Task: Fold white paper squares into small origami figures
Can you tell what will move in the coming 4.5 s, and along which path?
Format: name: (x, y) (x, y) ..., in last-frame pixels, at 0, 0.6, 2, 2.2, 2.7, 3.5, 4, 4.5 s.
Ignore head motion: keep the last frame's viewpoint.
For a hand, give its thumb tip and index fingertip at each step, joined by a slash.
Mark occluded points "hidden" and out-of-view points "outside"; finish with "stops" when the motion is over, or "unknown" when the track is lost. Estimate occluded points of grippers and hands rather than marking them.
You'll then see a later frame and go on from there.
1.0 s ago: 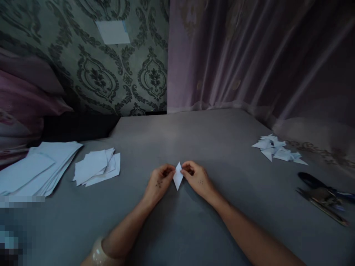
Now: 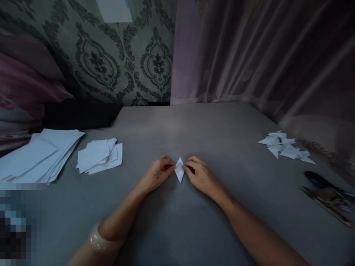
small white folded origami paper: (180, 170) (180, 169) (180, 161) (180, 165) (178, 159) (185, 164) (185, 166) (186, 168)
left hand: (175, 167)/(176, 169) (175, 165)/(175, 166) (181, 161)/(176, 161) (182, 164)/(178, 157) (177, 161)/(178, 159) (182, 168)/(183, 160) (183, 170)/(184, 162) (184, 170)/(184, 163)
right hand: (185, 167)/(182, 169) (184, 165)/(184, 167) (184, 162)/(183, 157) (184, 163)/(182, 162) (189, 163)/(185, 155) (188, 162)/(183, 161) (188, 164)/(183, 164) (189, 165)/(183, 165)

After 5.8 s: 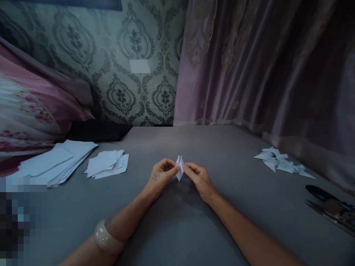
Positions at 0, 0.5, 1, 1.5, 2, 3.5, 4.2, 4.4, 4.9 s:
small white folded origami paper: (180, 168) (179, 171) (177, 167) (177, 163) (180, 168) (182, 173) (183, 176) (183, 173) (181, 175)
left hand: (181, 167)/(176, 166) (181, 168)/(181, 165) (178, 164)/(178, 164) (180, 167)/(180, 165) (181, 168)/(184, 165) (185, 170)/(181, 167) (184, 170)/(181, 171) (186, 172)/(183, 170) (183, 169)/(181, 172)
right hand: (183, 167)/(178, 167) (182, 168)/(180, 167) (179, 171)/(180, 170) (182, 170)/(184, 173) (186, 163)/(182, 167) (184, 165)/(183, 166) (184, 166)/(183, 167) (186, 164)/(185, 165) (183, 167)/(182, 171)

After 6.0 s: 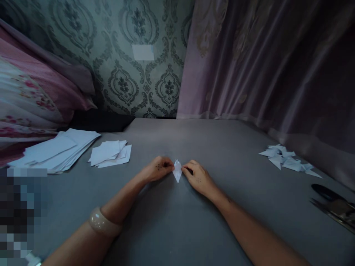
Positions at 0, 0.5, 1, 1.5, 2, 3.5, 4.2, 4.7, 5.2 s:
left hand: (175, 168)/(174, 171) (173, 167)/(172, 170) (173, 173)/(178, 173) (181, 175)/(178, 175) (179, 171)/(178, 172) (174, 175)/(181, 171) (177, 170)/(176, 173) (177, 170)/(179, 170) (176, 180)/(181, 180)
right hand: (183, 168)/(180, 170) (182, 167)/(182, 169) (184, 171)/(178, 171) (191, 173)/(182, 172) (189, 174)/(179, 171) (189, 176)/(181, 173) (186, 171)/(185, 174) (185, 171)/(186, 171) (190, 179)/(184, 180)

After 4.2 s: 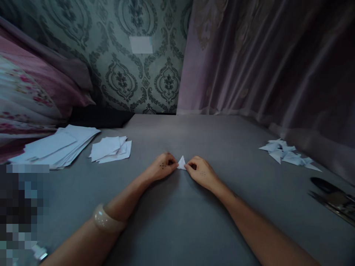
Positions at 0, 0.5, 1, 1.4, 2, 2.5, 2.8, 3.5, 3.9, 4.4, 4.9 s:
small white folded origami paper: (182, 164) (182, 164) (182, 164) (183, 163) (182, 167) (181, 169) (181, 170) (181, 171) (181, 170) (182, 171) (183, 173)
left hand: (178, 164)/(177, 168) (177, 165)/(179, 165) (176, 174)/(182, 175) (178, 168)/(178, 165) (178, 168)/(179, 164) (179, 166)/(181, 168) (182, 168)/(183, 167) (182, 167)/(184, 169) (182, 168)/(182, 173) (182, 167)/(185, 170) (182, 167)/(184, 169)
right hand: (186, 166)/(186, 169) (186, 166)/(186, 166) (191, 173)/(184, 174) (184, 169)/(183, 164) (191, 176)/(179, 170) (188, 169)/(184, 164) (185, 169)/(185, 171) (186, 169)/(184, 169) (183, 162)/(184, 172) stops

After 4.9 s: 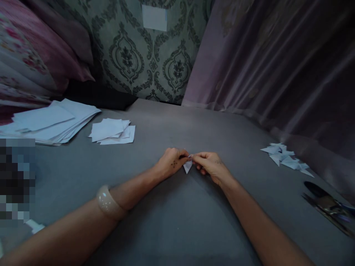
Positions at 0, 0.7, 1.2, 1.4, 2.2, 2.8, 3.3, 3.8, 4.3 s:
small white folded origami paper: (188, 165) (188, 163) (188, 163) (188, 163) (188, 165) (188, 164) (182, 154) (183, 154) (186, 154)
left hand: (189, 158)/(190, 161) (192, 160)/(192, 166) (192, 160)/(194, 163) (192, 160)/(193, 162) (191, 160)/(192, 162) (192, 161)/(192, 162) (185, 150)/(185, 151) (177, 147)/(183, 144) (184, 156)/(183, 152)
right hand: (191, 156)/(192, 161) (193, 157)/(193, 162) (193, 158)/(195, 162) (191, 159)/(194, 162) (193, 160)/(197, 163) (195, 162)/(200, 164) (198, 160)/(201, 164) (197, 163)/(197, 165) (200, 158)/(198, 160)

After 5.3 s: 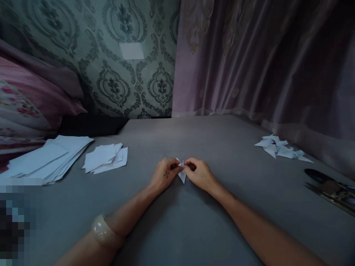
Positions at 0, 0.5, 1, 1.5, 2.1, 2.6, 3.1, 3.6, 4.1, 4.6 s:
small white folded origami paper: (182, 171) (183, 173) (182, 173) (184, 174) (176, 167) (180, 166) (184, 165) stops
left hand: (182, 167)/(182, 168) (183, 169)/(185, 167) (184, 168)/(186, 168) (184, 167)/(186, 169) (173, 165)/(172, 163) (167, 164)/(173, 159) (177, 167)/(179, 166) (187, 163)/(189, 161) (187, 162)/(188, 162) (186, 163)/(186, 163)
right hand: (185, 167)/(183, 167) (185, 166)/(185, 170) (186, 167)/(187, 170) (187, 167)/(190, 169) (189, 167)/(189, 169) (188, 170)/(186, 167) (195, 165)/(188, 163) (191, 167)/(188, 164) stops

